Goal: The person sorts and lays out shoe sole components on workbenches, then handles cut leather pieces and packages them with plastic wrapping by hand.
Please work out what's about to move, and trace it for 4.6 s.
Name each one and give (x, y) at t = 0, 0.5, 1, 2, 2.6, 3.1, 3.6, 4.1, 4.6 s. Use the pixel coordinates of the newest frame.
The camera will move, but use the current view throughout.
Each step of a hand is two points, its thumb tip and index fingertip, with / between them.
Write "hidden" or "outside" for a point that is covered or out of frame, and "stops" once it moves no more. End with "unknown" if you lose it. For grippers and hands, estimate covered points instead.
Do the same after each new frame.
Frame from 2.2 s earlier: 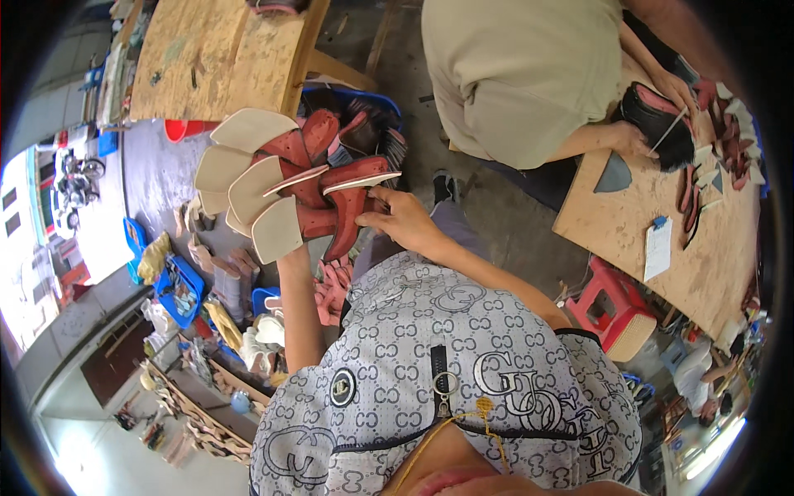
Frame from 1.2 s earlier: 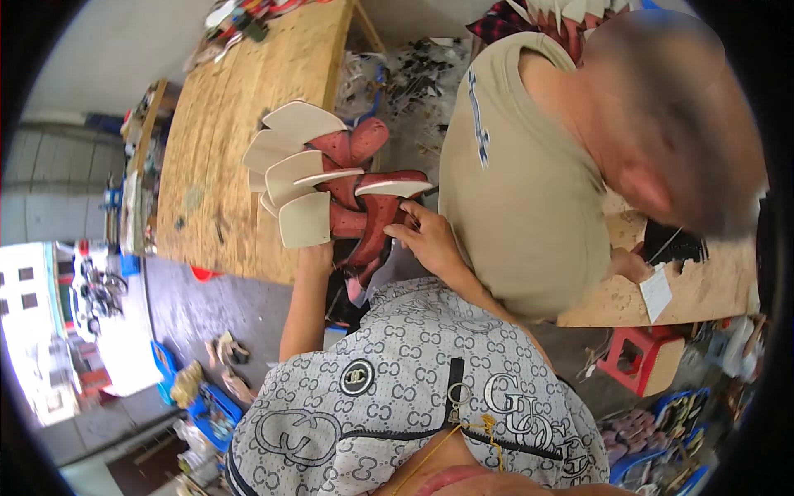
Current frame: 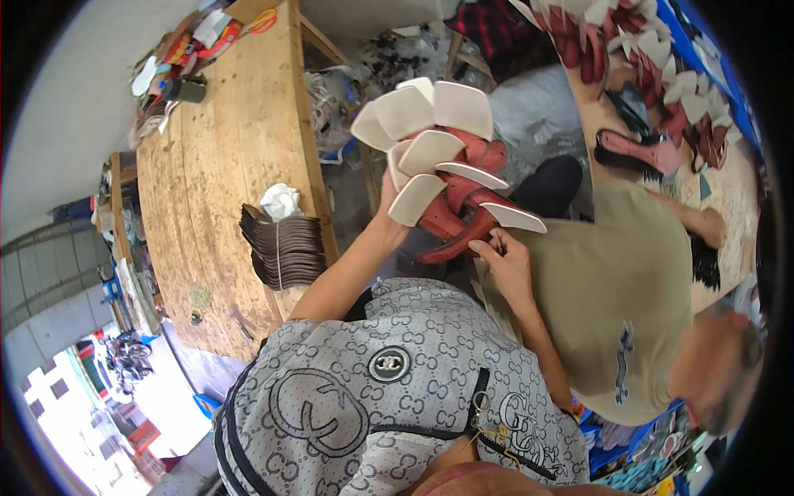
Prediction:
stack of red and cream shoe soles: (444, 171) (310, 94) (207, 140) (204, 148) (200, 155) (201, 154) (198, 162) (210, 150) (212, 157)
small black thread snips: (499, 244) (413, 125) (272, 112) hidden (206, 133) (212, 125) (212, 150) (217, 122) hidden
left hand: (421, 162)/(423, 142) (267, 104)/(297, 80) (190, 170)/(205, 144) (211, 172)/(213, 173) (199, 173)/(205, 174) (210, 177)/(217, 177) (204, 170)/(210, 173) (227, 195)/(235, 197) (388, 205)/(397, 208)
right hand: (474, 242)/(481, 240) (385, 141)/(396, 133) (263, 131)/(273, 130) (290, 86)/(294, 81) (209, 130)/(200, 137) (214, 124)/(201, 138) (215, 145)/(205, 152) (221, 119)/(208, 127) (263, 63)/(254, 60)

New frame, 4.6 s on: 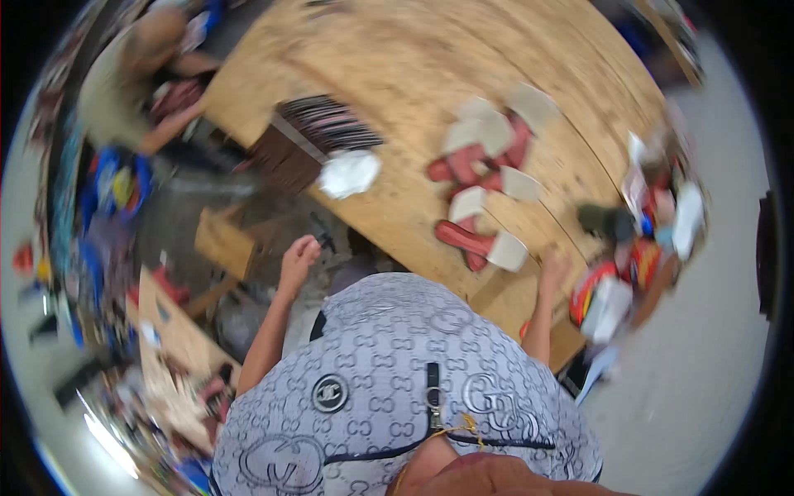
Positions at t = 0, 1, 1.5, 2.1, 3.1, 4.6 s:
left hand: (313, 245)/(314, 242) (333, 346)/(336, 344) (240, 300)/(260, 297) (253, 266)/(265, 267) (184, 295)/(185, 305) (171, 255)/(171, 269)
right hand: (548, 245)/(563, 242) (296, 182)/(296, 177) (251, 210)/(253, 205) (248, 177)/(251, 172) (211, 155)/(217, 149) (101, 195)/(106, 193)

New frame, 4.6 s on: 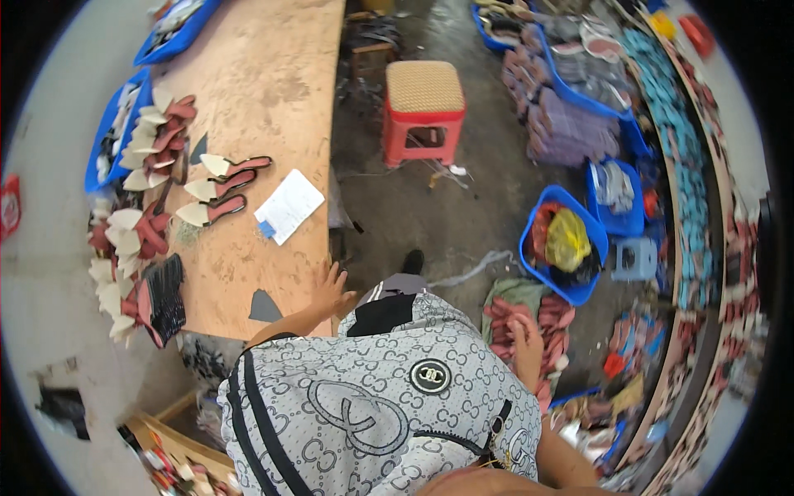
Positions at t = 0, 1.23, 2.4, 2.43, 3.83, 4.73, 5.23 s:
left hand: (351, 295)/(344, 272) (427, 152)/(431, 168) outside outside outside outside outside
right hand: (514, 325)/(511, 319) (536, 29)/(531, 28) outside outside outside outside outside

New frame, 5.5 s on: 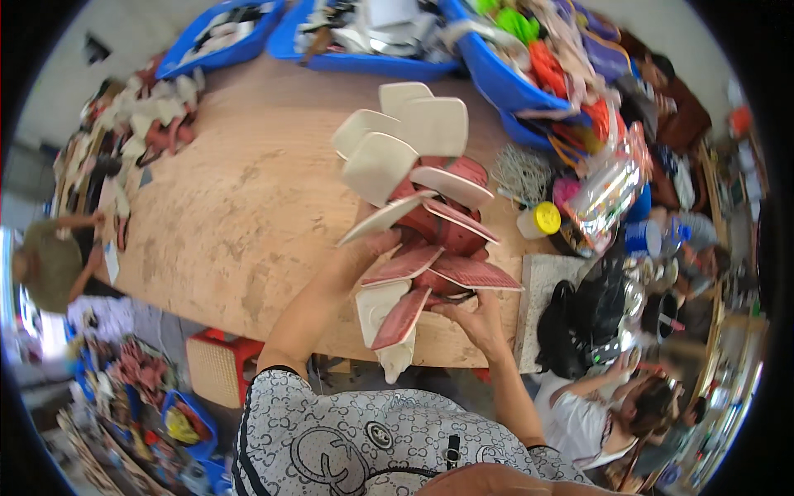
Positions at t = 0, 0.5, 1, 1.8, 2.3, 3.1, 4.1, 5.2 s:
larger stack of red and cream shoe soles: (419, 205) outside outside outside (124, 478) (58, 349) (47, 247) (54, 190)
left hand: (419, 196)/(416, 182) (246, 446)/(241, 431) outside outside (153, 476)/(154, 470) (78, 349)/(79, 343) (60, 249)/(63, 245) (59, 203)/(62, 195)
right hand: (438, 309)/(448, 274) (361, 465)/(350, 448) outside outside (155, 477)/(151, 466) (86, 362)/(86, 351) (61, 266)/(65, 259) (63, 191)/(66, 187)

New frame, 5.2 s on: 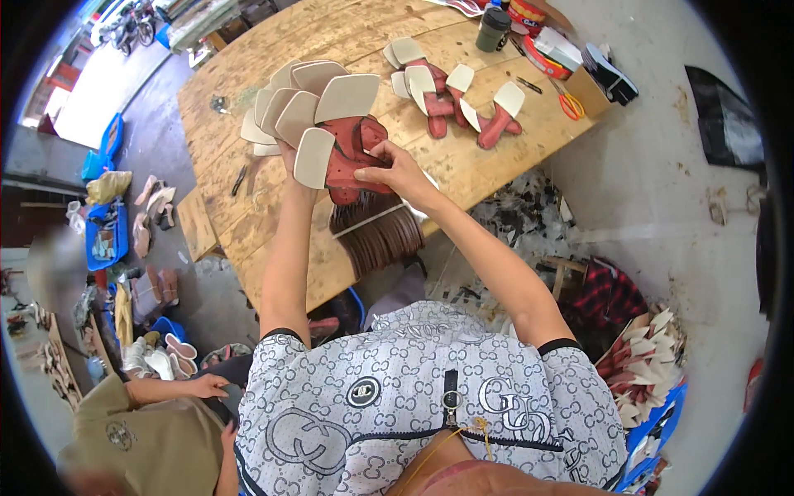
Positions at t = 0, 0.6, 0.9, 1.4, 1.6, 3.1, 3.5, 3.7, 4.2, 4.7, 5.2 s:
larger stack of red and cream shoe soles: (320, 130) (348, 102) (355, 98) stops
dark brown leather strip: hidden hidden hidden hidden hidden (561, 485) (561, 485) (561, 485) (558, 462) (551, 467) outside
small dark grey leather piece: hidden hidden hidden hidden hidden (543, 494) (543, 494) (543, 494) (543, 494) (543, 494) outside
crumpled white cloth: (420, 191) (420, 191) (420, 191) (431, 179) (437, 177) hidden (204, 297) hidden hidden hidden hidden
left hand: (278, 126)/(306, 110) (315, 116)/(322, 118) (296, 172)/(301, 176) (365, 232)/(364, 229) (406, 238)/(400, 235) (484, 360)/(483, 359) (563, 475)/(559, 475) (556, 475)/(556, 473) (551, 445)/(554, 446) (544, 474)/(544, 468) outside
right hand: (360, 174)/(371, 159) (372, 140)/(384, 126) (428, 178)/(428, 162) (443, 170)/(440, 167) (445, 167)/(442, 163) (360, 247)/(353, 251) (372, 265)/(370, 262) (381, 248)/(382, 245) (391, 255)/(389, 250) (388, 290)/(389, 284) (417, 412)/(411, 410)

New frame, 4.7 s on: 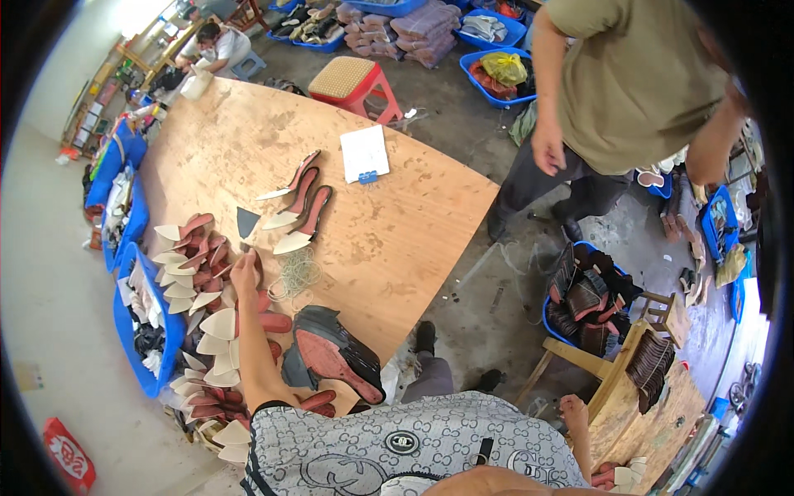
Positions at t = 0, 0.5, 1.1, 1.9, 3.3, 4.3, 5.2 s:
dark brown leather strip: (254, 264) (240, 149) (593, 432) (593, 459) outside outside outside
small dark grey leather piece: (247, 221) (246, 113) (613, 405) outside hidden hidden hidden
large grey triangular leather piece: (655, 385) (655, 385) (655, 385) (655, 385) (653, 379) (659, 408) outside
left hand: (258, 253)/(262, 260) (228, 106)/(219, 105) (582, 431)/(593, 421) (645, 418)/(645, 414) (641, 382)/(650, 371) (664, 410)/(665, 396) outside
right hand: (564, 401)/(561, 402) (538, 350)/(538, 342) (621, 406)/(612, 388) outside/(582, 489) outside outside outside

